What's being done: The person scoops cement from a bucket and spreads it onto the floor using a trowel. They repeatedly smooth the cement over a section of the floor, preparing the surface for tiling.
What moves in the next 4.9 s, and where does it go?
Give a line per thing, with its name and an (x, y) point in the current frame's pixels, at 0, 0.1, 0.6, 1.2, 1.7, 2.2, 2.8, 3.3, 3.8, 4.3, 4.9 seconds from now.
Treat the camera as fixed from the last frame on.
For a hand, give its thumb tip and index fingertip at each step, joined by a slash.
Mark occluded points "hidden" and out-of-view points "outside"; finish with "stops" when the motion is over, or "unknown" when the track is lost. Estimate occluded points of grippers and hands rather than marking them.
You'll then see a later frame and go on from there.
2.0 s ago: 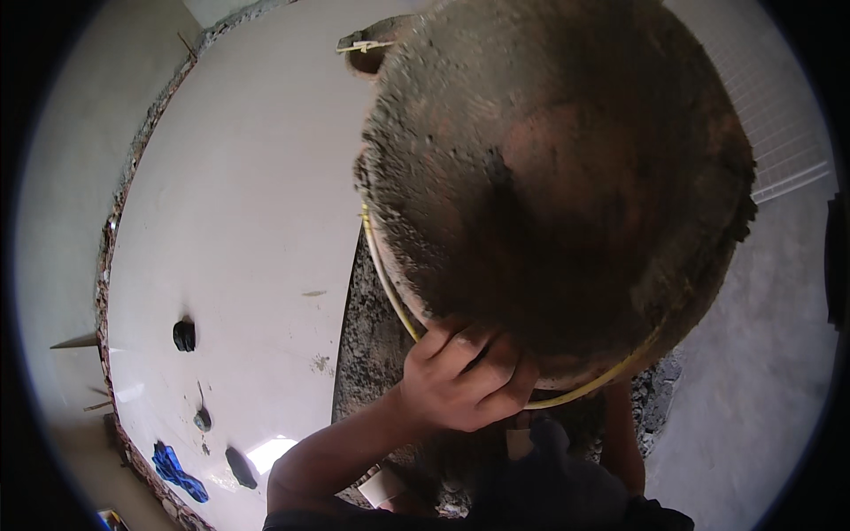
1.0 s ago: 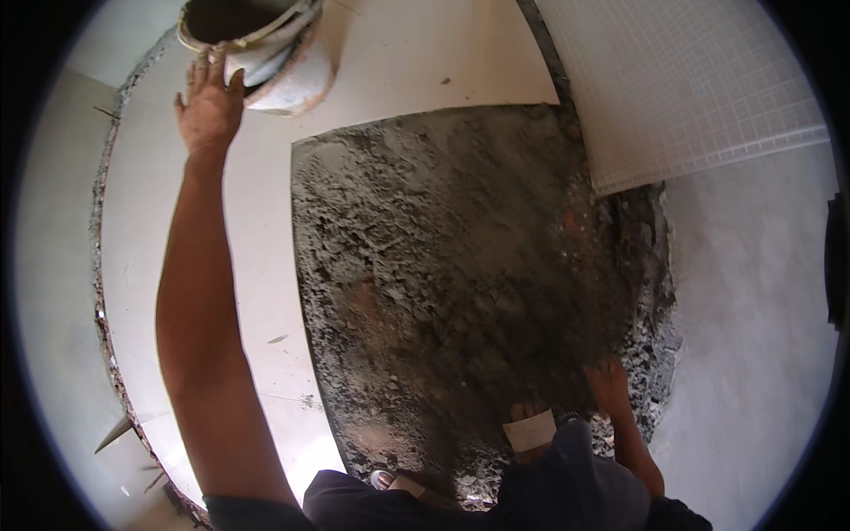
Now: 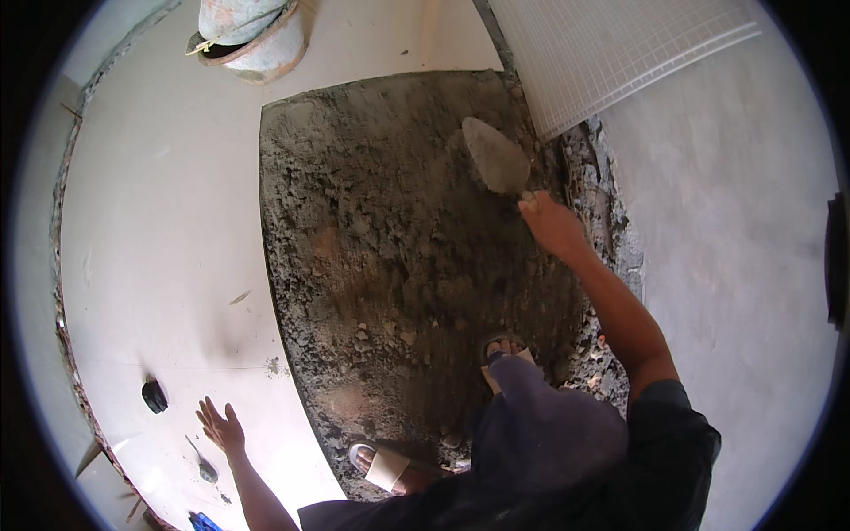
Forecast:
pointed trowel with wooden handle: (501, 162) (505, 137) (505, 220) (415, 185) (503, 260) (466, 201) (410, 251) (360, 192) (340, 254) (351, 93) (330, 111)
left hand: (227, 405)/(205, 397) (232, 410)/(211, 403) (241, 379)/(221, 368) (236, 327)/(214, 323) (237, 324)/(215, 320) unknown
right hand: (523, 200)/(538, 197) (526, 178)/(540, 180) (533, 240)/(544, 250) (433, 232)/(448, 214) (487, 304)/(508, 292) (460, 259)/(479, 242) (445, 300)/(461, 289) (387, 214)/(413, 209) (366, 266)/(397, 259) (374, 124)/(394, 114) (358, 135)/(359, 122)

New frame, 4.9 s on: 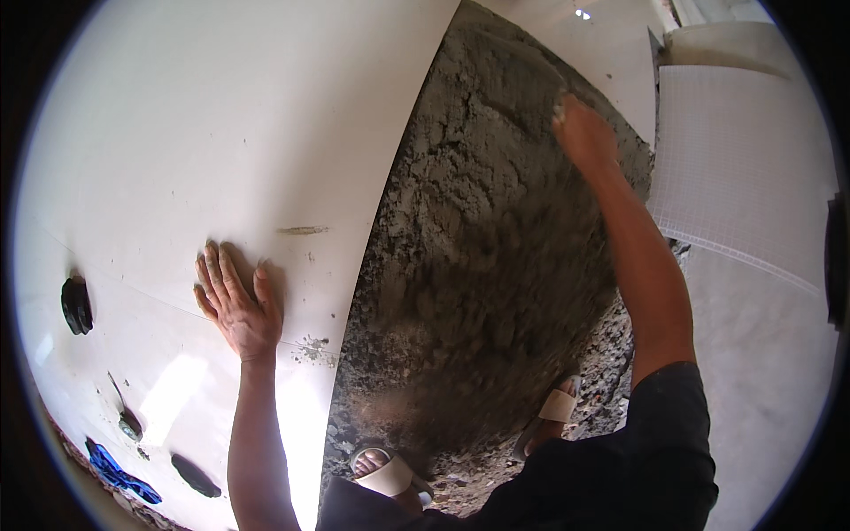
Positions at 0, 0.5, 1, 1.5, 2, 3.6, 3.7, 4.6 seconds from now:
pointed trowel with wooden handle: (549, 77) (551, 134) (515, 110) (526, 137) (515, 123) (479, 201) (471, 212) (433, 322)
right hand: (561, 126)/(569, 115) (554, 187)/(564, 174) (547, 190)/(557, 176) (558, 187)/(566, 171) (554, 181)/(562, 168) (531, 261)/(533, 250) (530, 269)/(531, 259) (470, 362)/(490, 358)

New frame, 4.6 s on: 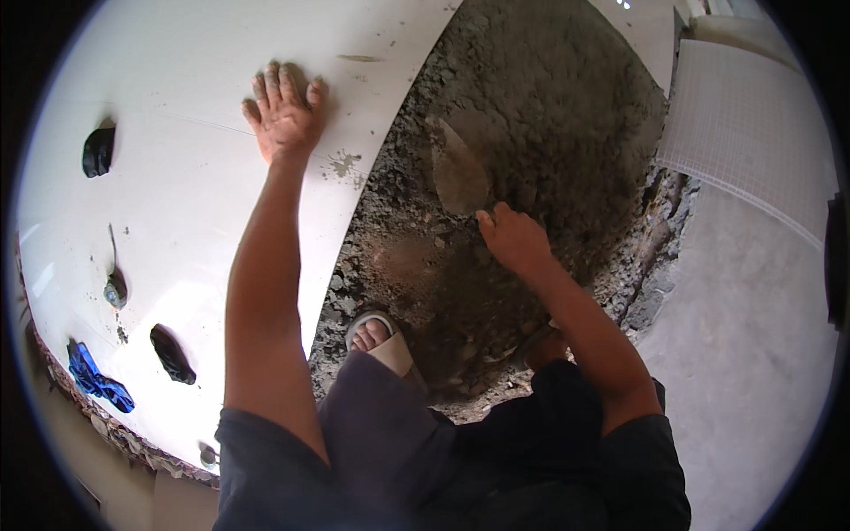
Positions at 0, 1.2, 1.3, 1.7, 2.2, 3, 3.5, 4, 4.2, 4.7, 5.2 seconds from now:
pointed trowel with wooden handle: (460, 177) (481, 108) (488, 101) (532, 59) (474, 94) (592, 135) (619, 129) (535, 13) (548, 4) (516, 12) (552, 24)
left hand: (314, 84)/(280, 64) (320, 109)/(293, 83) (321, 109)/(293, 83) (321, 114)/(291, 88) (321, 113)/(292, 85) (328, 64)/(301, 40) (352, 29)/(319, 8) stops
right hand: (492, 218)/(510, 226) (527, 137)/(544, 134) (531, 127)/(548, 126) (564, 85)/(579, 84) (497, 124)/(512, 143) (605, 175)/(616, 180) (609, 151)/(608, 157) (544, 51)/(558, 51) (584, 38)/(587, 37) (560, 47)/(556, 45) (582, 61)/(592, 62)

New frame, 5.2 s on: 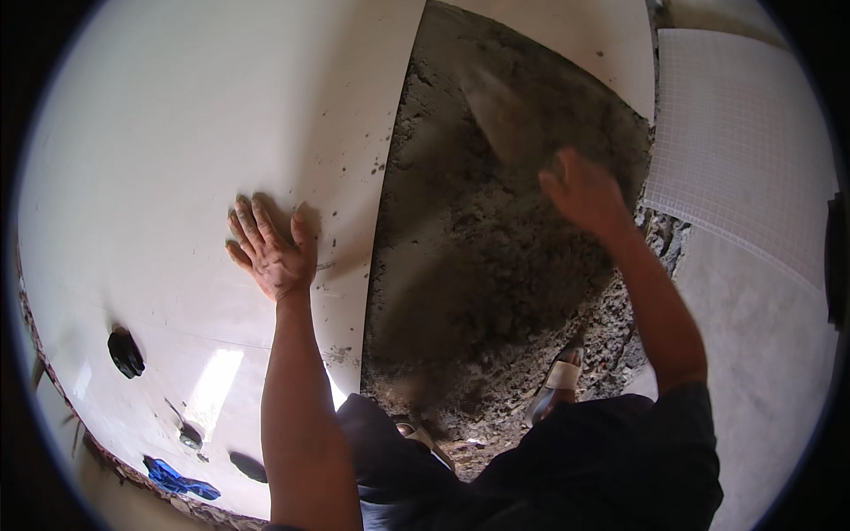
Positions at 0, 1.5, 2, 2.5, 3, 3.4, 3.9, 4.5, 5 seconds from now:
pointed trowel with wooden handle: (505, 122) (484, 73) (457, 122) (470, 130) (635, 149) (543, 86) (552, 97) (596, 109) (620, 143)
right hand: (545, 176)/(559, 162) (511, 104)/(522, 119) (507, 148)/(513, 156) (515, 180)/(527, 182) (634, 175)/(625, 187) (545, 121)/(542, 134) (572, 135)/(578, 142) (615, 134)/(617, 136) (640, 170)/(640, 174)

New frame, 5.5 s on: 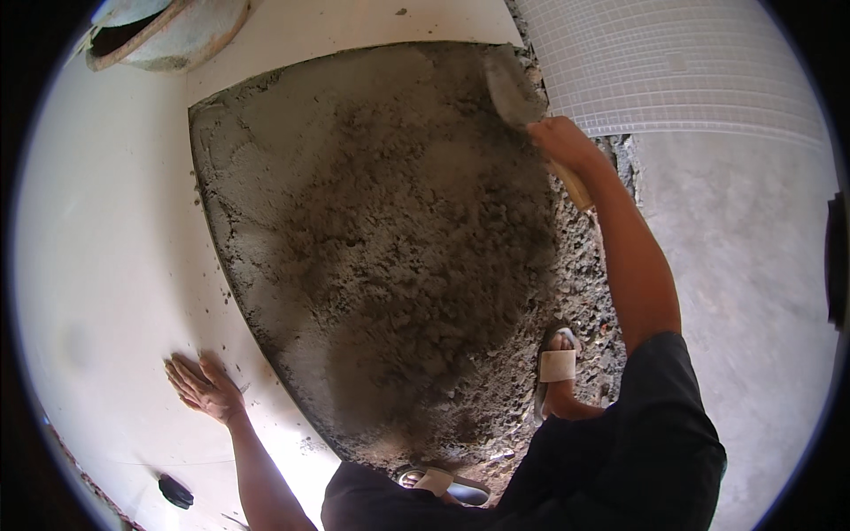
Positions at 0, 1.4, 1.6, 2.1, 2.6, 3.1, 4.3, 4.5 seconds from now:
pointed trowel with wooden handle: (513, 93) (366, 87) (375, 111) (380, 80) (373, 87) (454, 69) (526, 94) (454, 101)
right hand: (528, 125)/(538, 136) (399, 119)/(426, 119) (424, 117)/(449, 114) (422, 90)/(455, 101) (412, 98)/(438, 93) (491, 80)/(507, 77) (533, 123)/(544, 134) (482, 123)/(503, 144)

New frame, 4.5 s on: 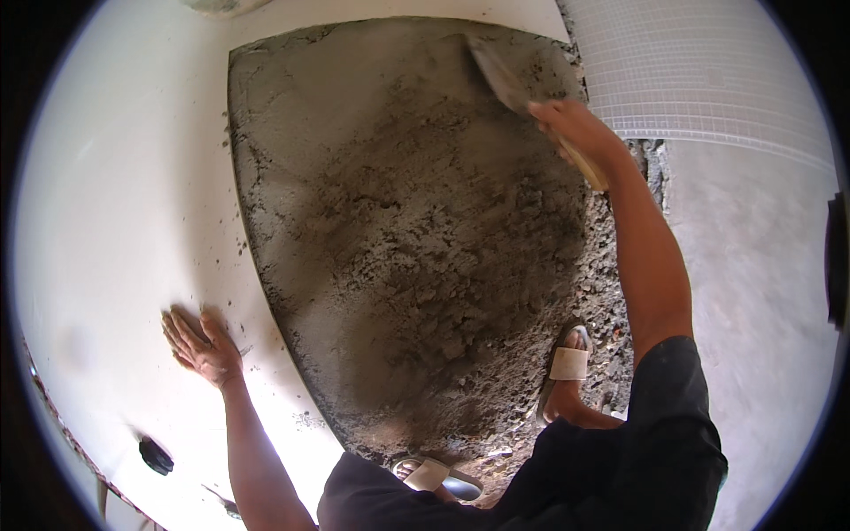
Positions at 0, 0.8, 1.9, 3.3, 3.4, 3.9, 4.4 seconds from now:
pointed trowel with wooden handle: (503, 81) (347, 129) (576, 100) (464, 318) (472, 328) (469, 334) (509, 238)
left hand: (204, 316)/(170, 311) (208, 307)/(171, 305) (337, 506)/(314, 501) (346, 495)/(326, 488) (339, 490)/(316, 482) (309, 465)/(288, 454) (287, 452)/(270, 441)
right hand: (529, 106)/(546, 130) (390, 148)/(417, 154) (598, 132)/(597, 134) (532, 323)/(527, 312) (537, 321)/(531, 309) (525, 340)/(523, 328) (559, 274)/(558, 254)

